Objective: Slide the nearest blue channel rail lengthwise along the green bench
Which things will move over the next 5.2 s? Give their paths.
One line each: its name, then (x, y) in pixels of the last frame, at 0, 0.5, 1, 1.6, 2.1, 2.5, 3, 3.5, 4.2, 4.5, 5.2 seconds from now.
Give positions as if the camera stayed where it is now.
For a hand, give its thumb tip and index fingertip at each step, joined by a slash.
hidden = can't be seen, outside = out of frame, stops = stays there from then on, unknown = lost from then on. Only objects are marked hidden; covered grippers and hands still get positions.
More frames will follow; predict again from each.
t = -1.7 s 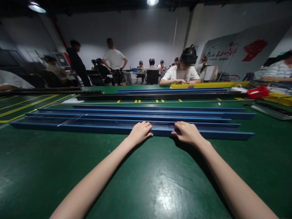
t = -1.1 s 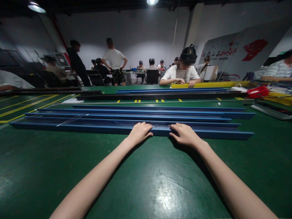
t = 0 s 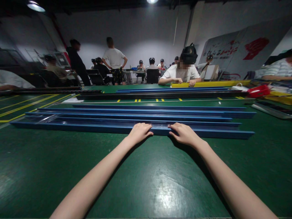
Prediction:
long blue channel rail: (132, 129) (133, 129) (133, 129) (133, 128) (133, 128) (133, 129) (133, 129) (136, 129) (145, 129) (144, 128) (147, 129)
right hand: (170, 133)/(169, 130) (171, 132)/(169, 131) (172, 132)/(168, 130) (171, 132)/(173, 134) (168, 130)/(171, 130) (168, 130)/(171, 130) (164, 131)/(167, 130) (167, 131)/(169, 130) (175, 130)/(178, 130) (168, 132)/(172, 130) (167, 130)/(169, 130)

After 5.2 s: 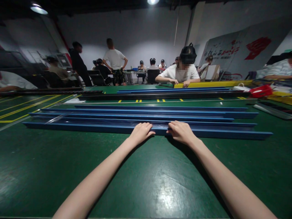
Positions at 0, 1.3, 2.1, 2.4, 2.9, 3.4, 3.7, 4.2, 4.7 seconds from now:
long blue channel rail: (148, 129) (156, 129) (164, 130) stops
right hand: (169, 130)/(171, 130) (166, 131)/(169, 131) (174, 130)/(177, 131) (172, 131)/(173, 132) (169, 134)/(168, 130) stops

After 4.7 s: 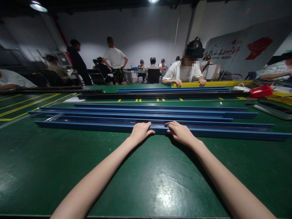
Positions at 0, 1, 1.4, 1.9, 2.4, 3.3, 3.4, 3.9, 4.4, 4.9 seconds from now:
long blue channel rail: (162, 128) (157, 128) (162, 129) (163, 129) (167, 129) (181, 129) stops
right hand: (169, 130)/(166, 129) (164, 129)/(167, 130) (172, 130)/(175, 131) (163, 132)/(168, 131) (162, 130)/(165, 130) (175, 130)/(178, 131) (174, 130)/(178, 131) (173, 131)/(174, 130) (171, 132)/(170, 129) (169, 133)/(169, 131)

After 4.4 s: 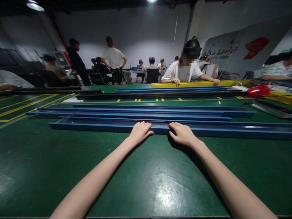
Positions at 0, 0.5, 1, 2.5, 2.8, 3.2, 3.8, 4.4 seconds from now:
long blue channel rail: (179, 129) (181, 129) (181, 129) (180, 129) (180, 129) (179, 129) (180, 129) (192, 128)
right hand: (170, 132)/(169, 129) (168, 133)/(169, 131) (167, 132)/(169, 130) (169, 132)/(165, 127) (169, 132)/(165, 127) (161, 130)/(165, 129) (163, 128)/(166, 129) (176, 128)/(179, 129)

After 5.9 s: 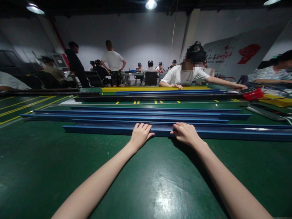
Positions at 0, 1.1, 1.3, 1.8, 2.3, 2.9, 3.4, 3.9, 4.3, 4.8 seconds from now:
left hand: (154, 134)/(151, 127) (154, 134)/(150, 128) (154, 134)/(149, 130) (154, 134)/(149, 131) (153, 134)/(148, 131) (153, 134)/(148, 131) (153, 134)/(149, 130) (151, 134)/(149, 130) (149, 133)/(148, 130) (150, 133)/(146, 131)
right hand: (172, 131)/(176, 132) (163, 133)/(164, 130) (163, 133)/(164, 131) (163, 134)/(162, 131) (163, 133)/(161, 130) (162, 134)/(161, 130) (163, 133)/(160, 128) (164, 133)/(164, 131) stops

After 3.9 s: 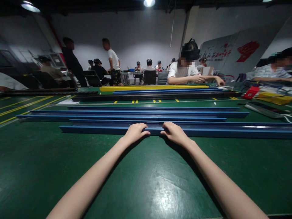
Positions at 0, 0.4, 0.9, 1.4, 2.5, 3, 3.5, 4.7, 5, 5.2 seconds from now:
long blue channel rail: (194, 130) (195, 130) (195, 130) (195, 130) (207, 130) (208, 131) (208, 130) (215, 130) stops
right hand: (162, 132)/(163, 130) (163, 131)/(164, 131) (163, 132)/(164, 131) (158, 132)/(160, 130) (170, 131)/(173, 131) (165, 132)/(169, 130) (160, 131)/(163, 131) (161, 132)/(163, 130) stops

